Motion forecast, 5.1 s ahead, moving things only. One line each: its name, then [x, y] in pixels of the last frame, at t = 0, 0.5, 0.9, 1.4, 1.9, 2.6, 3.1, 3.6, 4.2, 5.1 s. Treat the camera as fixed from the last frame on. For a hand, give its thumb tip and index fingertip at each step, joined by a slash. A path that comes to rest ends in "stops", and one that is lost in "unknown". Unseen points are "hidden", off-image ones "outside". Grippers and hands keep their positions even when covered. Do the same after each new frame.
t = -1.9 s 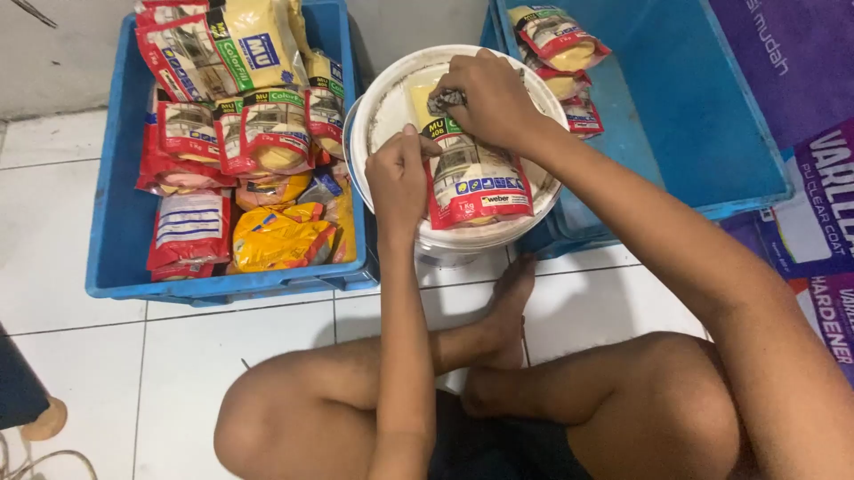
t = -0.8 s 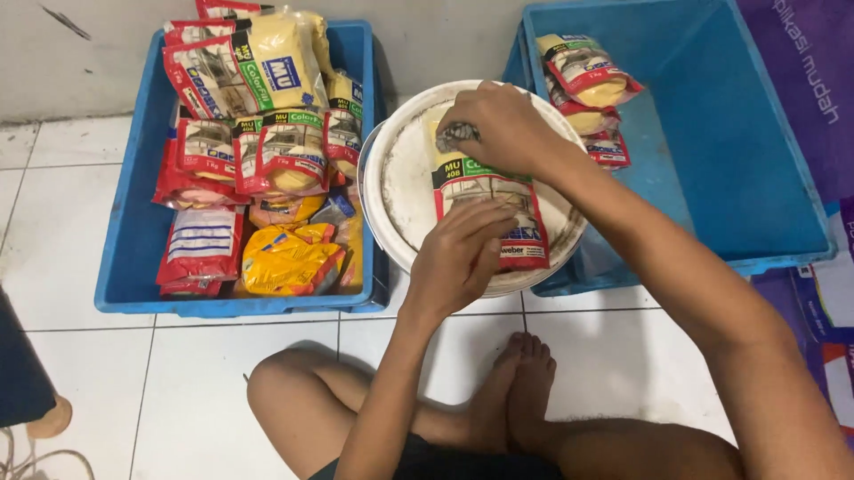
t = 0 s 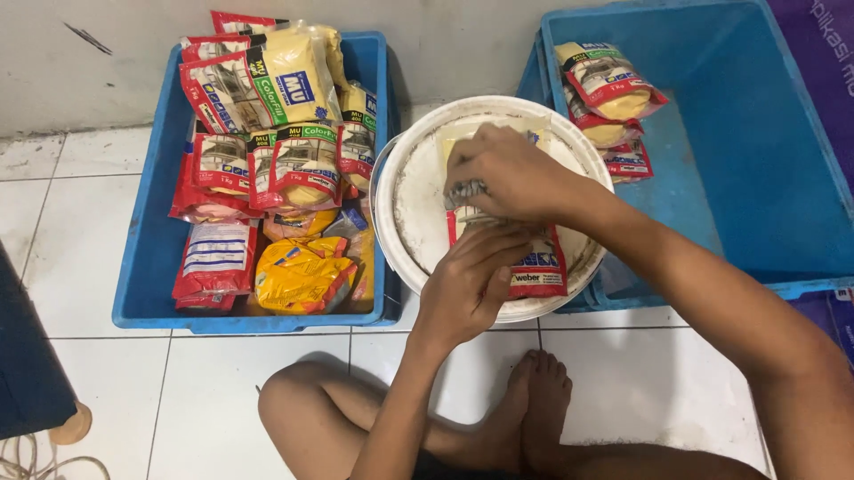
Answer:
gray patterned cleaning rag: [466, 192] [461, 211] [459, 215] [458, 195] [468, 213] [472, 214] [473, 190] [474, 212] [474, 210] [493, 202]
left hand: [510, 267]/[536, 250] [511, 267]/[532, 254] [507, 267]/[532, 256] [506, 266]/[536, 252] [506, 266]/[535, 252] [506, 266]/[530, 252] [507, 263]/[532, 248] [504, 266]/[531, 252] [507, 264]/[532, 251] [472, 226]/[466, 186]
right hand: [468, 202]/[452, 188] [465, 214]/[453, 199] [466, 220]/[450, 212] [468, 200]/[451, 187] [470, 219]/[450, 212] [473, 221]/[451, 218] [485, 196]/[463, 188] [473, 221]/[458, 215] [468, 217]/[466, 213] [487, 205]/[479, 195]

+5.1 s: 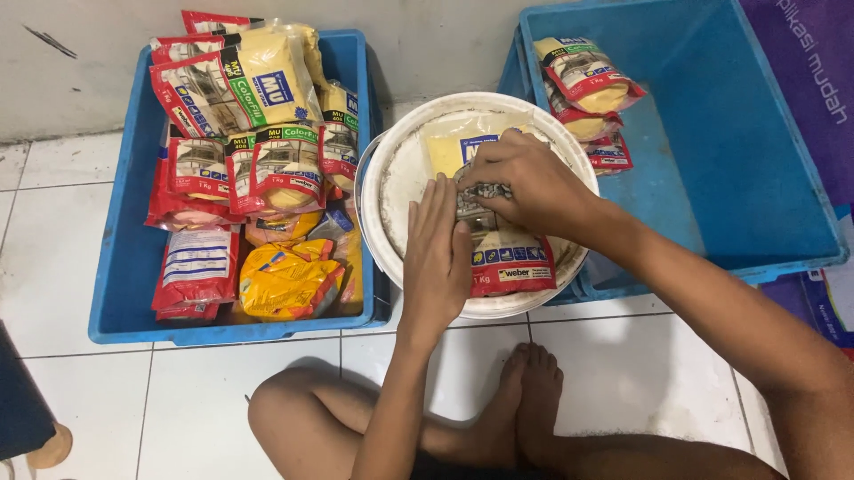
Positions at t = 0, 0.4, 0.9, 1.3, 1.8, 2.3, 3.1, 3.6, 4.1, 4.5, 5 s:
gray patterned cleaning rag: [480, 197] [492, 193] [481, 222] [474, 241] [480, 192] [470, 215] [470, 218] [484, 185] [478, 194] [492, 182] [493, 191]
left hand: [461, 222]/[453, 182] [446, 201]/[461, 174] [433, 186]/[461, 165] [428, 187]/[461, 166] [428, 186]/[462, 167] [427, 182]/[462, 164] [429, 184]/[462, 164] stops
right hand: [474, 201]/[466, 192] [489, 199]/[477, 186] [472, 231]/[468, 223] [467, 242]/[459, 237] [464, 197]/[476, 185] [469, 217]/[461, 206] [469, 220]/[459, 208] [476, 184]/[478, 176] [474, 197]/[470, 185] [487, 180]/[488, 174] [482, 190]/[481, 184]

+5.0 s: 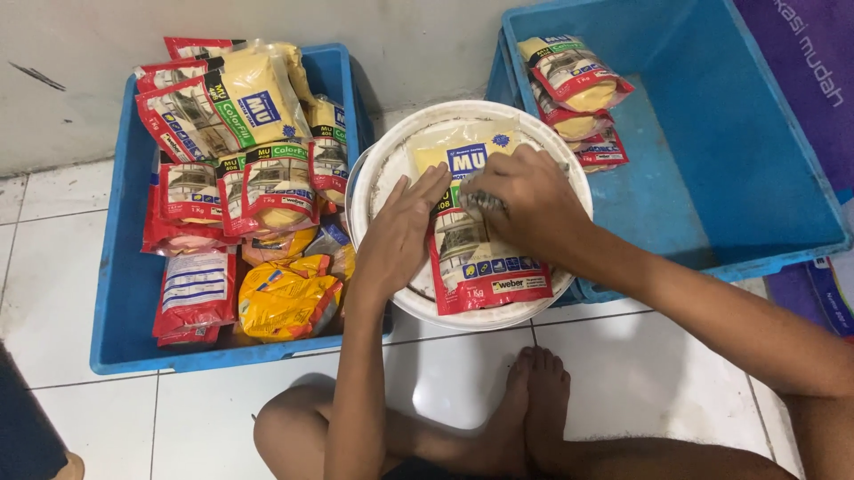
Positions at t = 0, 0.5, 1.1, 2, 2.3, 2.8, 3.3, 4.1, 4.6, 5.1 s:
gray patterned cleaning rag: [483, 201] [466, 231] [488, 234] [480, 240] [502, 184] [499, 178] [502, 158] [511, 220] [512, 225] [519, 226]
right hand: [471, 201]/[471, 195] [461, 226]/[454, 223] [484, 236]/[472, 225] [478, 245]/[467, 234] [497, 186]/[491, 177] [493, 181]/[489, 173] [500, 162]/[496, 155] [497, 223]/[489, 217] [499, 228]/[490, 219] [506, 230]/[494, 218]

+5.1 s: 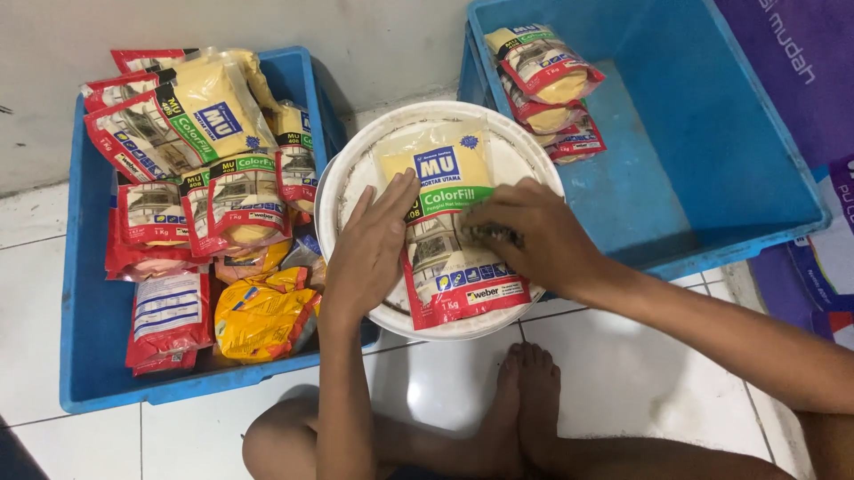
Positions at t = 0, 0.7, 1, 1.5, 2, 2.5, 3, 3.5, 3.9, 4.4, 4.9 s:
gray patterned cleaning rag: [491, 232] [488, 215] [493, 238] [480, 227] [483, 231] [484, 231] [488, 221] [475, 155] [490, 250] [487, 207] [418, 281]
left hand: [395, 219]/[420, 184] [394, 218]/[420, 183] [395, 219]/[422, 183] [394, 219]/[420, 182] [393, 221]/[421, 183] [394, 220]/[423, 183] [395, 219]/[423, 183] [397, 217]/[424, 182] [389, 216]/[426, 182] [376, 209]/[423, 183] [368, 215]/[416, 184]
right hand: [478, 237]/[465, 225] [472, 229]/[468, 196] [497, 270]/[478, 228] [494, 259]/[459, 232] [500, 251]/[470, 224] [490, 251]/[469, 222] [492, 236]/[475, 209] [476, 176]/[467, 140] [496, 281]/[476, 245] [426, 260]/[414, 248] [432, 300]/[411, 297]

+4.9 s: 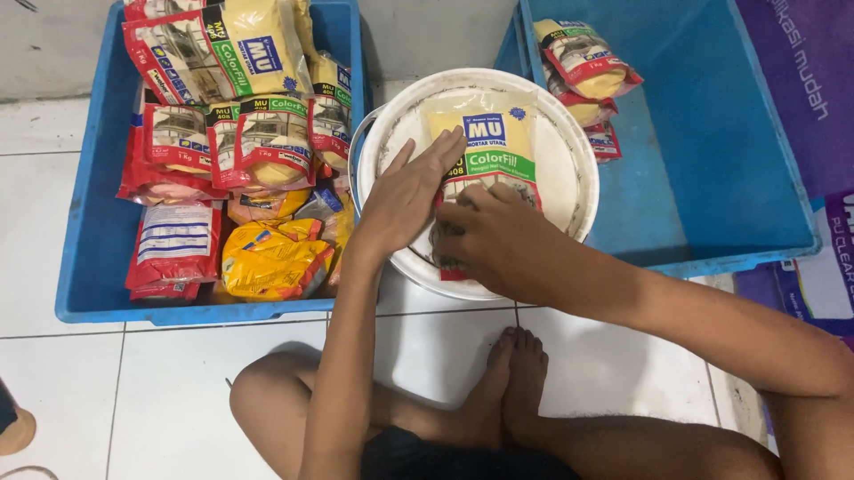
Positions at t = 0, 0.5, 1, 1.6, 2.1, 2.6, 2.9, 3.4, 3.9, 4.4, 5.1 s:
gray patterned cleaning rag: [451, 237] [450, 212] [459, 248] [467, 226] [468, 219] [476, 220] [461, 206] [477, 220] [471, 249] [471, 245] [475, 252]
right hand: [463, 257]/[442, 251] [465, 225]/[448, 221] [454, 266]/[454, 271] [454, 260]/[446, 255] [464, 262]/[454, 254] [457, 260]/[454, 255] [457, 222]/[454, 220] [465, 267]/[460, 265] [465, 272]/[464, 274] [467, 271]/[461, 275] [483, 274]/[469, 277]

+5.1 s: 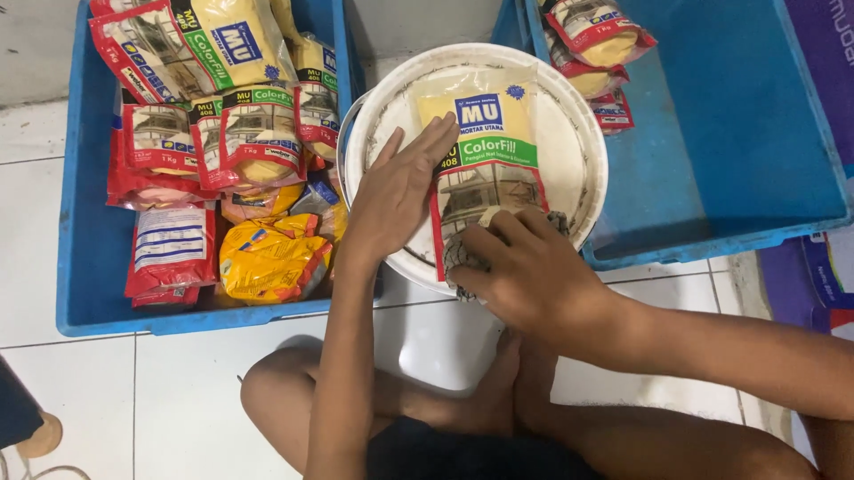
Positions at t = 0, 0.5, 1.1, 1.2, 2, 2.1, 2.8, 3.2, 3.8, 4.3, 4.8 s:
gray patterned cleaning rag: [470, 249] [470, 233] [478, 222] [482, 242] [487, 250] [486, 250] [506, 259] [448, 250] [476, 241] [491, 237] [493, 180]
right hand: [479, 273]/[464, 276] [474, 268]/[460, 267] [493, 265]/[469, 248] [494, 278]/[472, 263] [495, 273]/[475, 271] [494, 274]/[474, 273] [502, 294]/[503, 288] [455, 268]/[440, 270] [495, 279]/[471, 263] [511, 269]/[483, 256] [502, 210]/[477, 190]

